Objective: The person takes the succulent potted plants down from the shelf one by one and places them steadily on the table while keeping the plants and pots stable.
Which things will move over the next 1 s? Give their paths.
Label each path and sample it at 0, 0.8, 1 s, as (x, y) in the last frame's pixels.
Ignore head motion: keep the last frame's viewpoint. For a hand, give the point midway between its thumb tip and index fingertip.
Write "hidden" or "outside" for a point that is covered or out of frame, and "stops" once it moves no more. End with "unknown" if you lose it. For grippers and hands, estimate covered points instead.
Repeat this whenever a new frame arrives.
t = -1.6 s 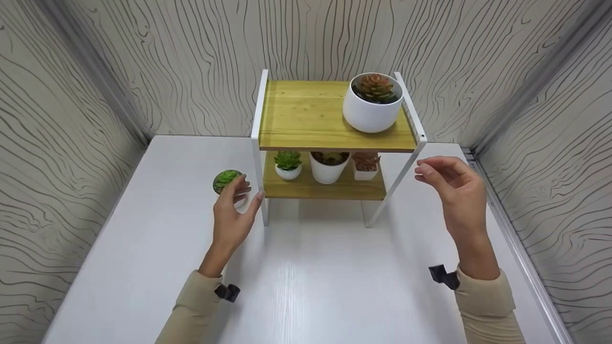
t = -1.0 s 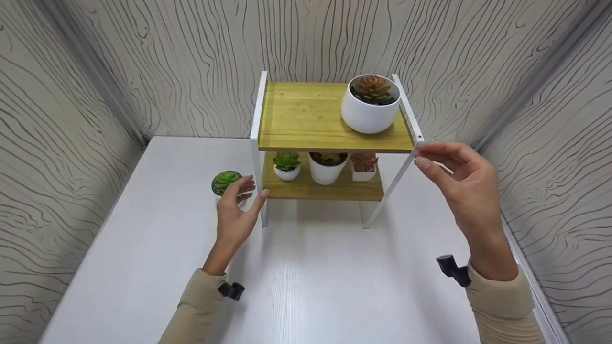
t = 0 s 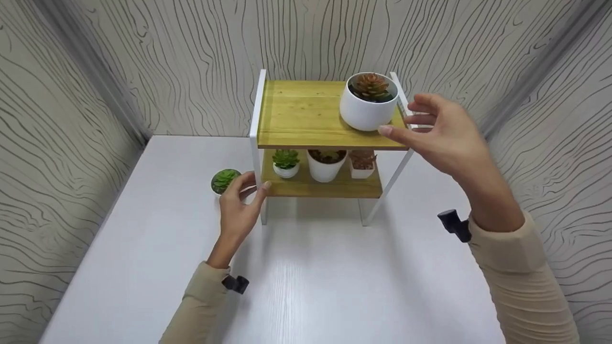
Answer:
right hand: (405, 123) (399, 97) (395, 92)

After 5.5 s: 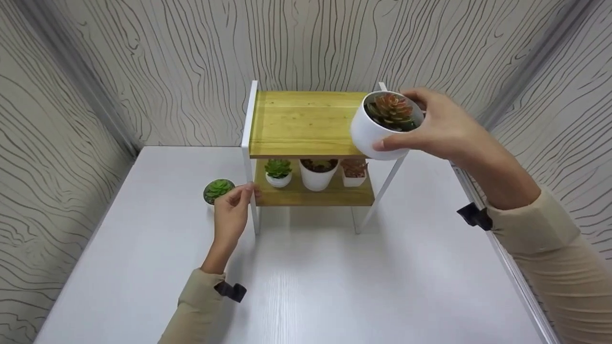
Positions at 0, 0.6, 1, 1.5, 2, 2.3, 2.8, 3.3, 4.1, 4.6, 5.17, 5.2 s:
reddish succulent in large round white pot: (386, 125) (402, 140) (411, 149) (420, 163) (422, 174) (426, 178) (422, 191) (423, 194) (429, 194) (429, 188) stops
right hand: (391, 131) (405, 148) (415, 156) (422, 170) (426, 182) (431, 186) (426, 199) (428, 201) (436, 199) (435, 194) stops

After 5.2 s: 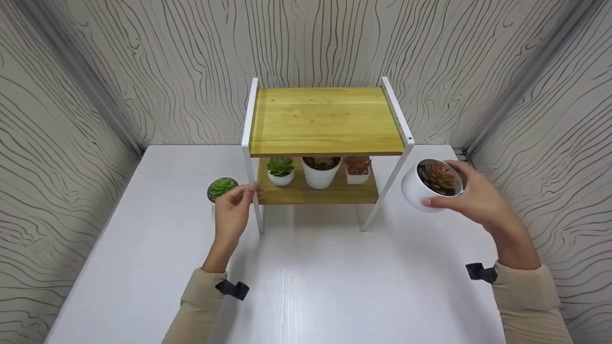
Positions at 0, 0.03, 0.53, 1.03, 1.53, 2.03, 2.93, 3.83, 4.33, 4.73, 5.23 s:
reddish succulent in large round white pot: (432, 185) (431, 186) (428, 186) (425, 185) (423, 186) (414, 186) (402, 191) stops
right hand: (440, 190) (440, 190) (436, 190) (433, 189) (431, 190) (422, 190) (410, 196) (411, 198) (411, 198) (411, 198) (416, 195)

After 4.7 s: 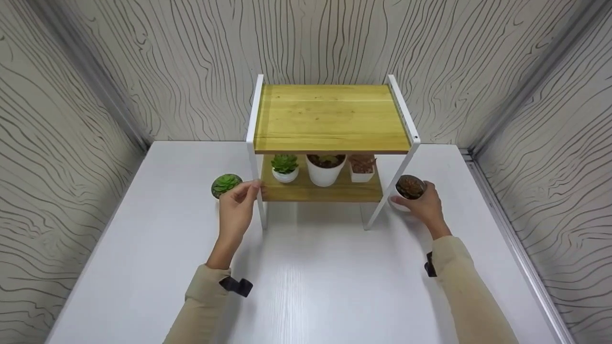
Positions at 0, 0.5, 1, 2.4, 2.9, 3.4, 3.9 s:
left hand: (268, 191) (267, 191) (268, 191) (266, 192) (263, 195) (284, 194) (286, 183)
right hand: (416, 198) (421, 195) (427, 195) (417, 188) (409, 189) (406, 186) (406, 184)

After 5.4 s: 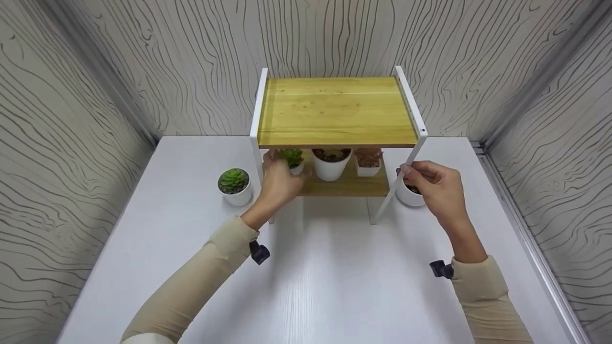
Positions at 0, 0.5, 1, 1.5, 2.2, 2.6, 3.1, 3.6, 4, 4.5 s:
bright green succulent in small white pot: (293, 161) (293, 161) (292, 161) (293, 161) (293, 161) (294, 160) (295, 161) (298, 163) (299, 168) (302, 177)
left hand: (304, 162) (303, 162) (303, 166) (306, 171) (305, 171) (306, 168) (307, 169) (311, 172) (312, 180) (316, 191)

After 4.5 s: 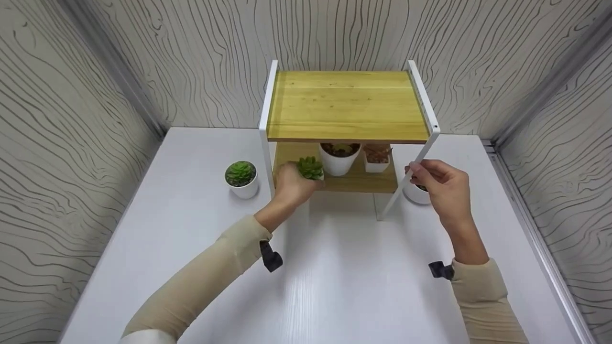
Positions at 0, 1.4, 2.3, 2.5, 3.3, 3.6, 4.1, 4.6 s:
bright green succulent in small white pot: (310, 171) (307, 205) (279, 214) (272, 214) (248, 212) (244, 212) (238, 214) (235, 214)
left hand: (323, 186) (319, 215) (291, 222) (283, 223) (259, 220) (255, 221) (248, 222) (244, 222)

